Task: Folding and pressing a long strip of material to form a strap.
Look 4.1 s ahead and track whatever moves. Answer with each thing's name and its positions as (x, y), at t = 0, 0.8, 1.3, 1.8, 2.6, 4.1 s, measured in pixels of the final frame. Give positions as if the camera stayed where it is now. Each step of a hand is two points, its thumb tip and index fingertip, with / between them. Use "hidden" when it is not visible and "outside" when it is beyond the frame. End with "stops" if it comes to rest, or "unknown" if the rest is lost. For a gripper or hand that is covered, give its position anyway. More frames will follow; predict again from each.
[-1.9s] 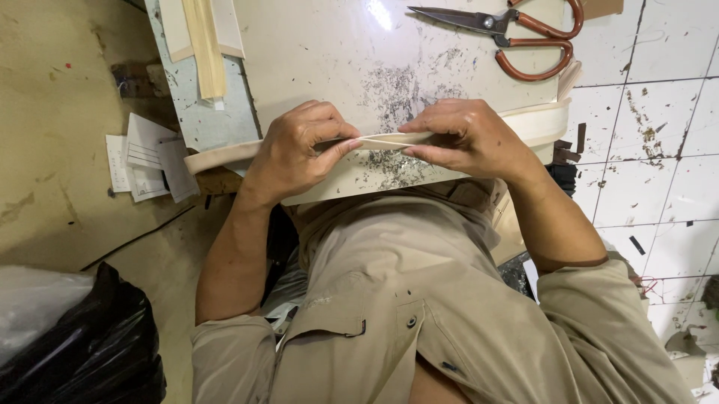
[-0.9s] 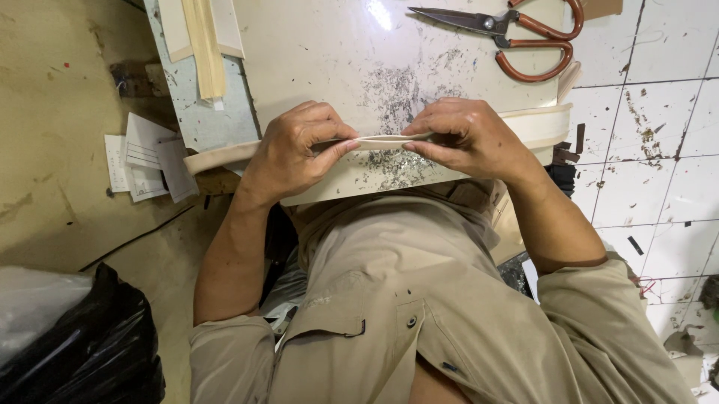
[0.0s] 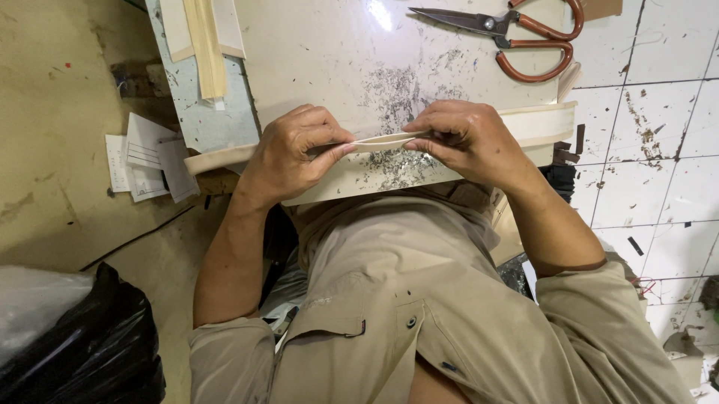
right hand: (405, 144)/(404, 136) (409, 146)/(406, 140) (409, 143)/(403, 140) (410, 142)/(405, 140) (405, 146)/(402, 142) (389, 148)/(390, 143)

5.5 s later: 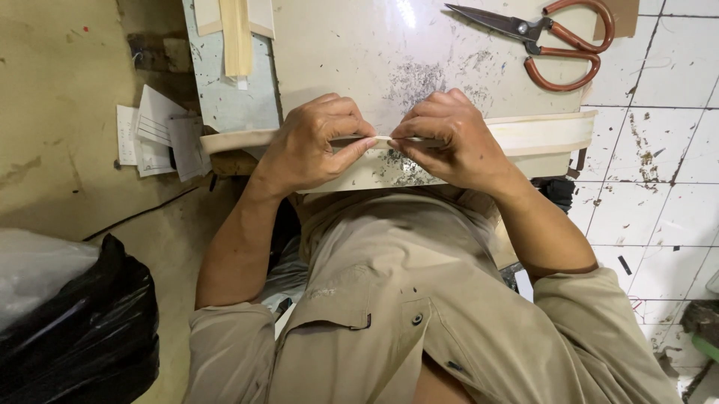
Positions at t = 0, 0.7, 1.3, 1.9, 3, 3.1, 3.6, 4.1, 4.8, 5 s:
long beige strap strip: (382, 141) (386, 140) (397, 143) (399, 140) (407, 140) stops
left hand: (369, 140)/(373, 139) (367, 136)/(368, 137) (387, 141)/(386, 139) (374, 133)/(377, 137) stops
right hand: (397, 146)/(394, 140) (407, 146)/(402, 138) (406, 148)/(400, 147) (428, 154)/(425, 129) (436, 144)/(437, 132) (437, 143)/(437, 132) (439, 146)/(440, 130) (437, 142)/(439, 133) stops

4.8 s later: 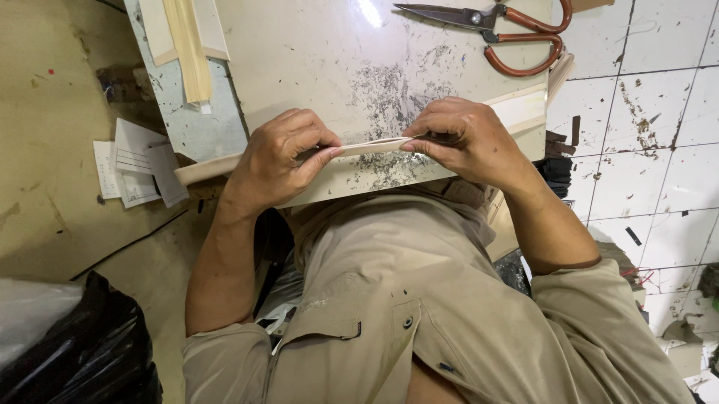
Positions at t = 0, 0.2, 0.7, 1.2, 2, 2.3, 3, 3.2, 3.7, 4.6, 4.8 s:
long beige strap strip: (370, 147) (369, 148) (368, 149) (363, 151) (358, 150) (359, 151) (353, 153) (352, 154) (352, 151) (361, 150) (361, 149)
right hand: (402, 144)/(402, 139) (403, 145)/(403, 140) (401, 146)/(401, 143) (391, 145)/(393, 141) (382, 148)/(386, 144) (383, 149)/(385, 144) (375, 155)/(372, 147) (372, 154)/(369, 149) (370, 151)/(366, 149) (382, 158)/(379, 144) (391, 155)/(389, 141)

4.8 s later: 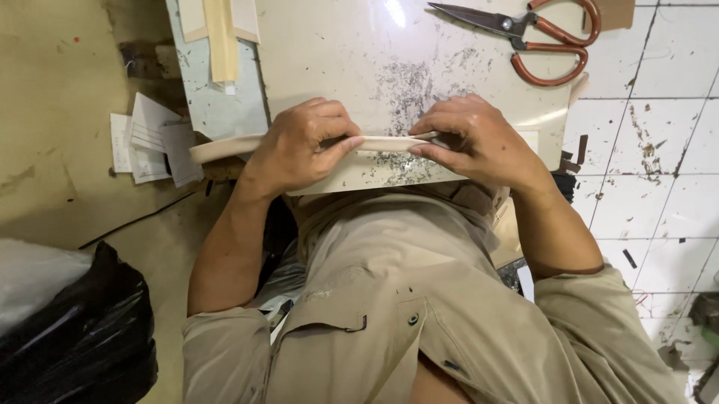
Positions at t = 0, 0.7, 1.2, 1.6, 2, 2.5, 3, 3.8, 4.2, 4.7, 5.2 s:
long beige strap strip: (382, 144) (401, 144) (400, 144) (400, 147) (399, 147) (399, 149) (392, 151) (399, 149) stops
left hand: (359, 142)/(358, 142) (385, 142)/(384, 139) (377, 142)/(378, 140) (376, 144)/(376, 143) (376, 144)/(376, 144) (375, 145)/(376, 146) (373, 147)/(372, 146) (395, 148)/(392, 149) (380, 146)/(381, 144) (378, 141)/(379, 142) (376, 141)/(377, 141)
right hand: (412, 152)/(411, 137) (422, 150)/(423, 139) (423, 150)/(425, 141) (424, 148)/(425, 144) (424, 149)/(426, 145) (423, 150)/(426, 148) (411, 153)/(413, 151) (408, 156)/(407, 152) (426, 156)/(422, 142) (428, 157)/(423, 144) (432, 151)/(427, 144)

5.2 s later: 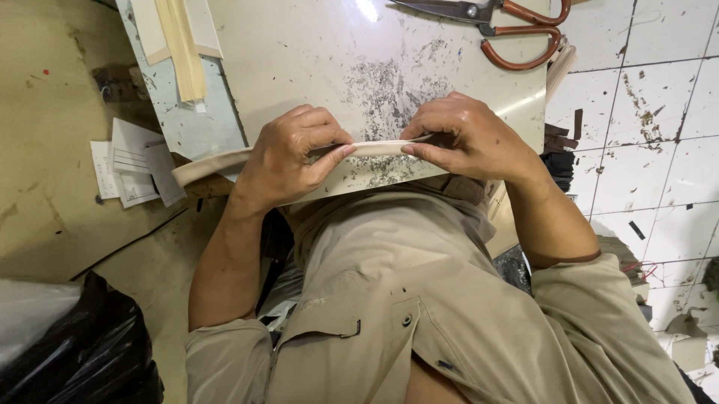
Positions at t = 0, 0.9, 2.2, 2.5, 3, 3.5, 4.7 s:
long beige strap strip: (375, 148) (375, 150) (367, 153) (365, 154) (371, 150) (383, 150) (385, 160)
left hand: (349, 145)/(351, 146) (348, 145)/(349, 145) (346, 147)/(347, 150) (347, 149)/(347, 150) (357, 149)/(357, 145) (377, 141)/(371, 144) (383, 158)/(375, 157)
right hand: (405, 151)/(400, 144) (405, 149)/(402, 148) (396, 155)/(392, 151) (389, 154)/(386, 151) (389, 158)/(388, 151) (393, 160)/(388, 149) (402, 157)/(399, 156)

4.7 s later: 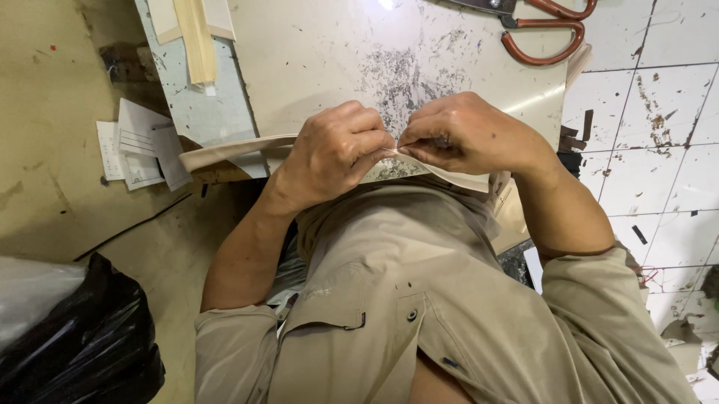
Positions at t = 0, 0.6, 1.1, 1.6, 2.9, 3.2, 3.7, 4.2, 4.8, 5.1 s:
right hand: (414, 150)/(410, 149) (407, 152)/(403, 146) (414, 158)/(405, 152) (435, 160)/(427, 143) (444, 152)/(438, 152) (442, 152)/(437, 150) (441, 151)/(434, 150) (426, 152)/(425, 151) (437, 157)/(433, 147) (446, 156)/(441, 143)

